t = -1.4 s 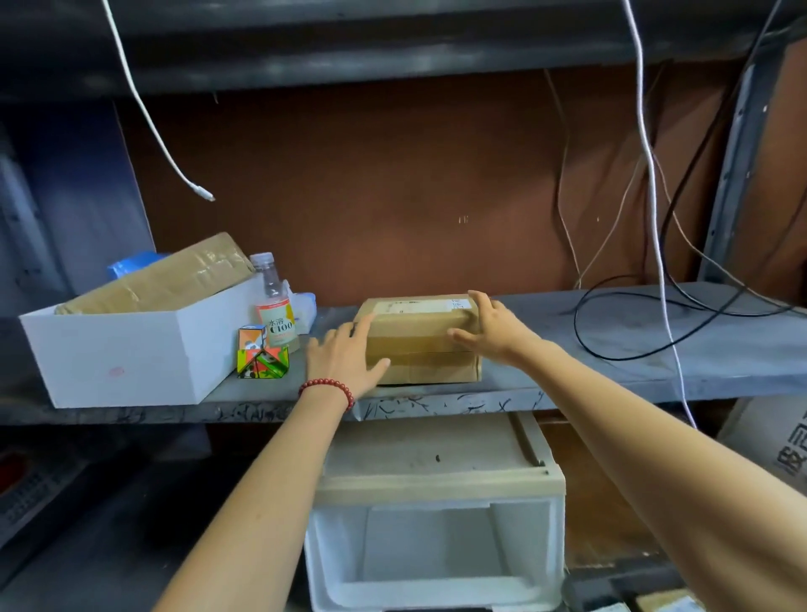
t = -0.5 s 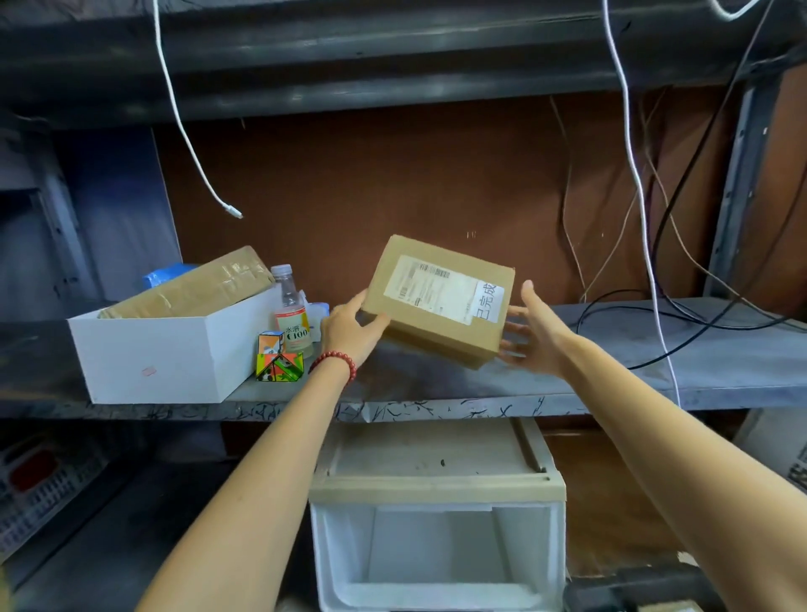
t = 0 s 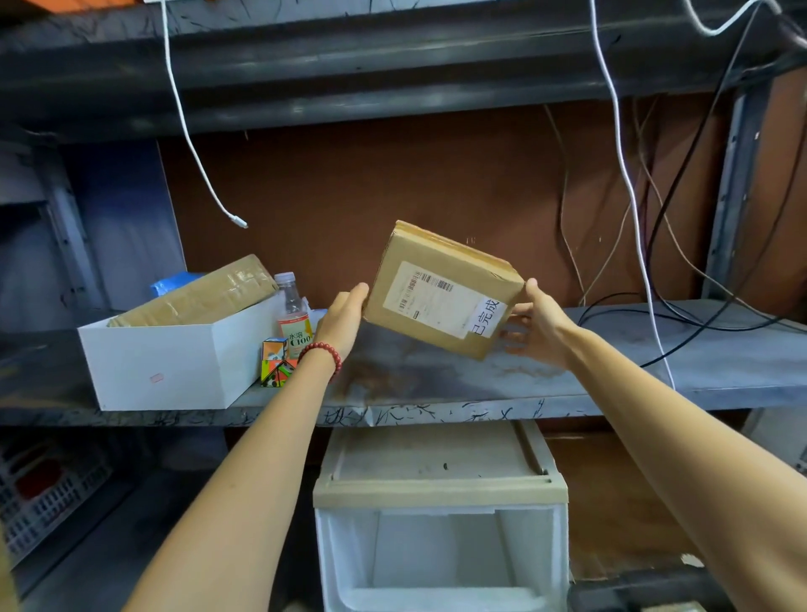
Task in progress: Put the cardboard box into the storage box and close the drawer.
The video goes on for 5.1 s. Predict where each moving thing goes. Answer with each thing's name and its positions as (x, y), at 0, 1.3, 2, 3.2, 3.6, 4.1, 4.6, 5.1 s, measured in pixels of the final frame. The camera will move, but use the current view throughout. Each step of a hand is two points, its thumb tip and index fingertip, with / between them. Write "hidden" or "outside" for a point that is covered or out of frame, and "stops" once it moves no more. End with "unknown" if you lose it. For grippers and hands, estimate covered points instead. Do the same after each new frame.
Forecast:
brown cardboard box with white label: (441, 290) (435, 322) (447, 299) (686, 451) outside outside outside outside
left hand: (366, 282)/(370, 295) (387, 275)/(370, 283) (399, 298)/(379, 297) (630, 451)/(585, 415) outside/(783, 538) outside outside outside
right hand: (530, 280)/(493, 318) (518, 290)/(480, 310) (492, 300)/(487, 298) (781, 472)/(778, 462) outside outside outside outside

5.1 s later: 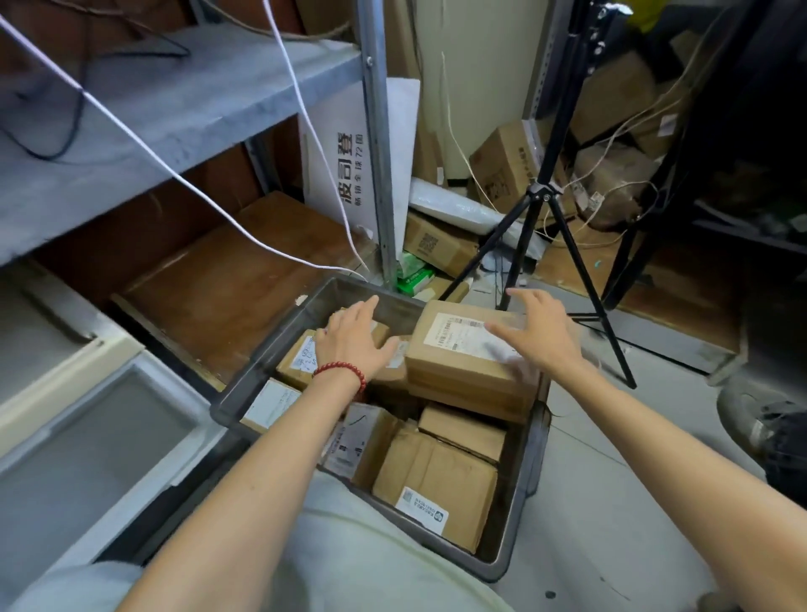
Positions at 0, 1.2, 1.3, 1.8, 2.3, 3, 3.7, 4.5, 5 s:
translucent ribbed plastic drawer lid: hidden hidden hidden outside outside outside outside outside (16, 577)
left hand: (396, 330)/(374, 288) outside outside outside outside outside outside outside outside
right hand: (485, 320)/(508, 288) outside outside (11, 491)/outside outside (31, 503)/(35, 492) (56, 590)/(32, 540) outside/(95, 571) (156, 589)/(130, 557)

